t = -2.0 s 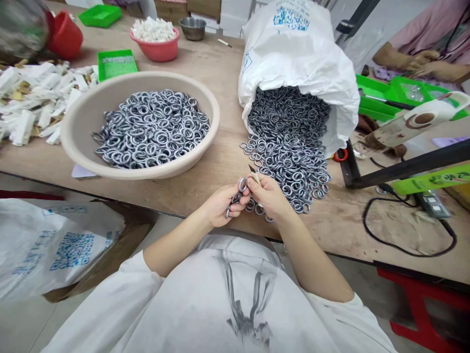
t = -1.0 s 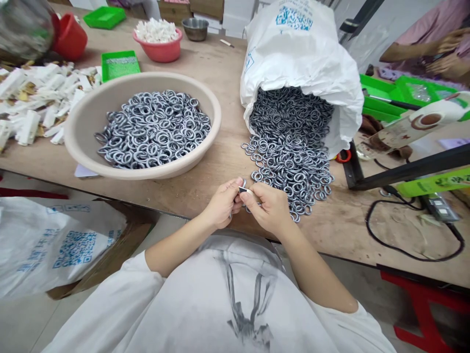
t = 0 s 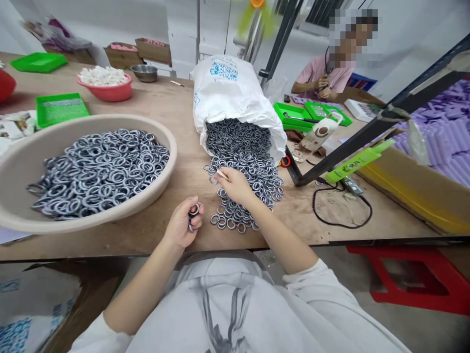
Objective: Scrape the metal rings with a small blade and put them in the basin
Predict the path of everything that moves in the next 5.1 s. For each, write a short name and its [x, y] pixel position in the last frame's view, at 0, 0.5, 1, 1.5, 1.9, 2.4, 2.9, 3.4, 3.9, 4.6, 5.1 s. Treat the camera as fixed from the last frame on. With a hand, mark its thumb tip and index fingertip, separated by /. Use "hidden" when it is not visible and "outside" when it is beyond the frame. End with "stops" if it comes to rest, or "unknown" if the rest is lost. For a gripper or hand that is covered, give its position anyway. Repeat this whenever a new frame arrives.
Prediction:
small blade with pale handle: [221, 175] [219, 198] [219, 201] [220, 201] [218, 205] [219, 210] [228, 180] [215, 177] [214, 201] [217, 198] [220, 198]
bunch of metal rings: [192, 216] [206, 220] [206, 222] [207, 221] [207, 215] [209, 216] [204, 218] [196, 216] [204, 221] stops
left hand: [200, 197]/[192, 209] [215, 203]/[215, 214] [218, 202]/[212, 212] [219, 203]/[213, 213] [214, 200]/[209, 211] [216, 206]/[210, 212] [214, 206]/[208, 218] [204, 198]/[202, 207] [210, 198]/[207, 210] [215, 198]/[213, 211] [215, 196]/[212, 210]
right hand: [215, 177]/[215, 182] [209, 196]/[210, 204] [207, 206]/[210, 203] [211, 203]/[212, 203] [216, 207]/[223, 217] [213, 212]/[221, 220] [221, 181]/[228, 187] [211, 182]/[214, 186] [203, 206]/[205, 200] [207, 201]/[209, 205] [208, 199]/[211, 202]

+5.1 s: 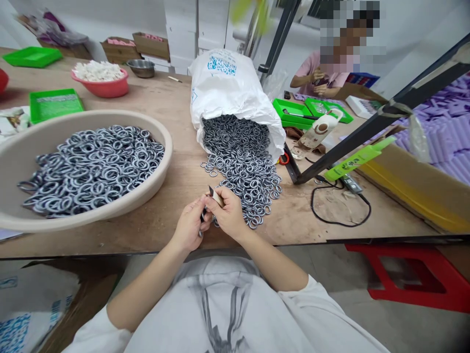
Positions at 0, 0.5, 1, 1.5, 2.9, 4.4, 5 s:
small blade with pale handle: [216, 196] [218, 196] [220, 198] [228, 188] [209, 178] hidden [223, 188]
bunch of metal rings: [203, 218] [206, 217] [206, 217] [211, 213] hidden hidden hidden
left hand: [210, 194]/[208, 208] [215, 197]/[209, 210] [215, 197]/[210, 209] [218, 192]/[215, 208] [139, 163]/[137, 162] [215, 199]/[209, 218] [214, 211]/[217, 223]
right hand: [203, 198]/[206, 200] [208, 196]/[209, 200] [207, 200]/[211, 201] [222, 188]/[222, 195] [213, 177]/[213, 178] unknown

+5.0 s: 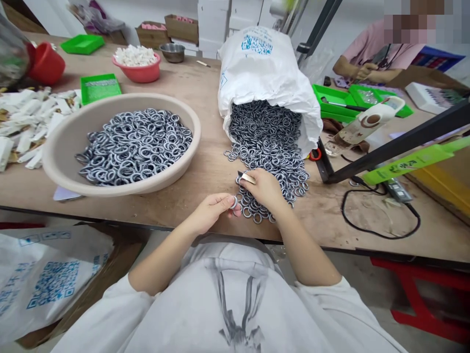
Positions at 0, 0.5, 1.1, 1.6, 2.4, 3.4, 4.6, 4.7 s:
small blade with pale handle: [246, 177] [248, 179] [243, 189] [243, 190] [237, 190] [243, 176] [253, 187] [253, 188]
bunch of metal rings: [233, 203] [227, 194] [232, 201] [232, 201] [230, 193] [223, 192] [235, 200] [235, 202]
left hand: [238, 198]/[238, 211] [232, 182]/[233, 192] [235, 184]/[231, 200] [240, 185]/[235, 198] [235, 177]/[229, 196] [231, 178]/[230, 185] [245, 189]/[235, 201] [245, 190]/[234, 201]
right hand: [239, 182]/[242, 186] [237, 180]/[233, 187] [230, 195]/[231, 186] [231, 193]/[230, 189] [232, 188]/[241, 201] [233, 178]/[237, 187] [245, 182]/[237, 193] [245, 183]/[239, 195]

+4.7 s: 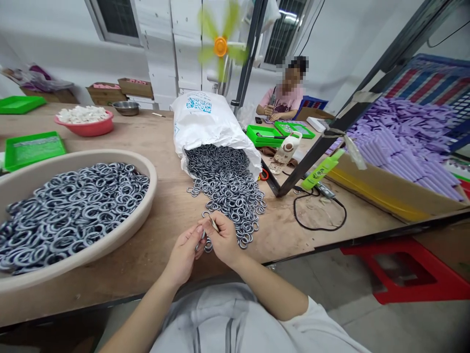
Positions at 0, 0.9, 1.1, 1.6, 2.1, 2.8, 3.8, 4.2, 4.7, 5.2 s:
small blade with pale handle: [214, 223] [208, 227] [210, 220] [205, 225] [202, 221] [211, 206] [207, 231] [206, 231] [206, 203] [207, 216]
bunch of metal rings: [200, 241] [197, 239] [199, 234] [194, 232] [195, 228] [190, 233] [194, 241] [194, 244] [189, 241] [193, 241]
left hand: [206, 226]/[201, 240] [204, 222]/[200, 234] [204, 220]/[200, 234] [199, 218]/[195, 233] [200, 219]/[195, 232] [192, 219]/[197, 224] [202, 223]/[199, 233] [203, 224]/[200, 236] [194, 226]/[199, 223] [195, 218]/[198, 229]
right hand: [204, 221]/[203, 232] [197, 228]/[199, 227] [195, 225]/[201, 227] [196, 226]/[206, 233] [200, 219]/[210, 230] [201, 207]/[202, 215] [199, 233]/[206, 241] [199, 233]/[210, 242] [206, 206]/[210, 204] [196, 218]/[198, 227]

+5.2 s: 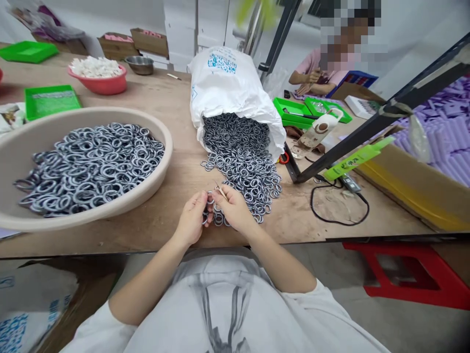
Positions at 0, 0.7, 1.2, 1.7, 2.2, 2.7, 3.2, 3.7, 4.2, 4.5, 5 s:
small blade with pale handle: [221, 191] [221, 189] [215, 205] [225, 185] [222, 183] [217, 194] [212, 203] [212, 203] [216, 184] [216, 187] [223, 187]
bunch of metal rings: [206, 213] [209, 212] [207, 214] [199, 212] [198, 214] [208, 211] [205, 207] [205, 208] [200, 213] [193, 211] [203, 211]
left hand: [210, 191]/[211, 202] [215, 195]/[211, 208] [211, 196]/[210, 206] [206, 197]/[208, 202] [208, 193]/[203, 202] [214, 194]/[212, 204] [210, 194]/[208, 204] [211, 196]/[206, 206] [207, 199]/[203, 210] [199, 196]/[203, 197] [207, 190]/[208, 199]
right hand: [210, 191]/[211, 200] [212, 192]/[213, 198] [209, 206]/[219, 215] [219, 188]/[225, 189] [216, 191]/[219, 188] [208, 199]/[210, 195] [209, 204]/[216, 212] [209, 202]/[218, 212] [206, 192]/[211, 196] [218, 190]/[220, 188] [214, 191]/[216, 198]

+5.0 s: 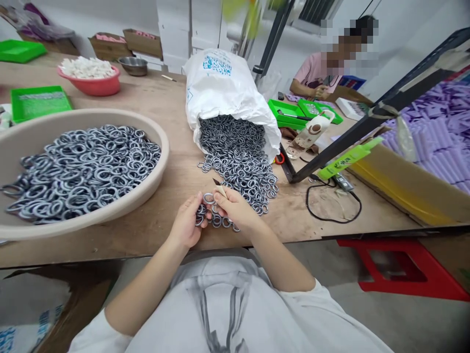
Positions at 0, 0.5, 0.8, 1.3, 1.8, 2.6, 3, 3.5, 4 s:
small blade with pale handle: [220, 188] [221, 195] [216, 196] [214, 204] [229, 184] [221, 191] [222, 188] [217, 206] [219, 207]
bunch of metal rings: [201, 213] [209, 214] [210, 216] [206, 212] [208, 221] [211, 213] [206, 216] stops
left hand: [205, 192]/[206, 201] [214, 196]/[213, 202] [217, 197]/[215, 208] [211, 195]/[209, 208] [215, 202]/[211, 216] [216, 199]/[214, 208] [215, 200]/[211, 209] [213, 201]/[208, 208] [211, 200]/[206, 210]
right hand: [211, 192]/[214, 200] [212, 196]/[208, 197] [208, 199]/[209, 198] [210, 206]/[215, 214] [226, 183]/[231, 195] [212, 193]/[217, 202] [214, 194]/[215, 201] [210, 210]/[225, 219] [211, 210]/[224, 219]

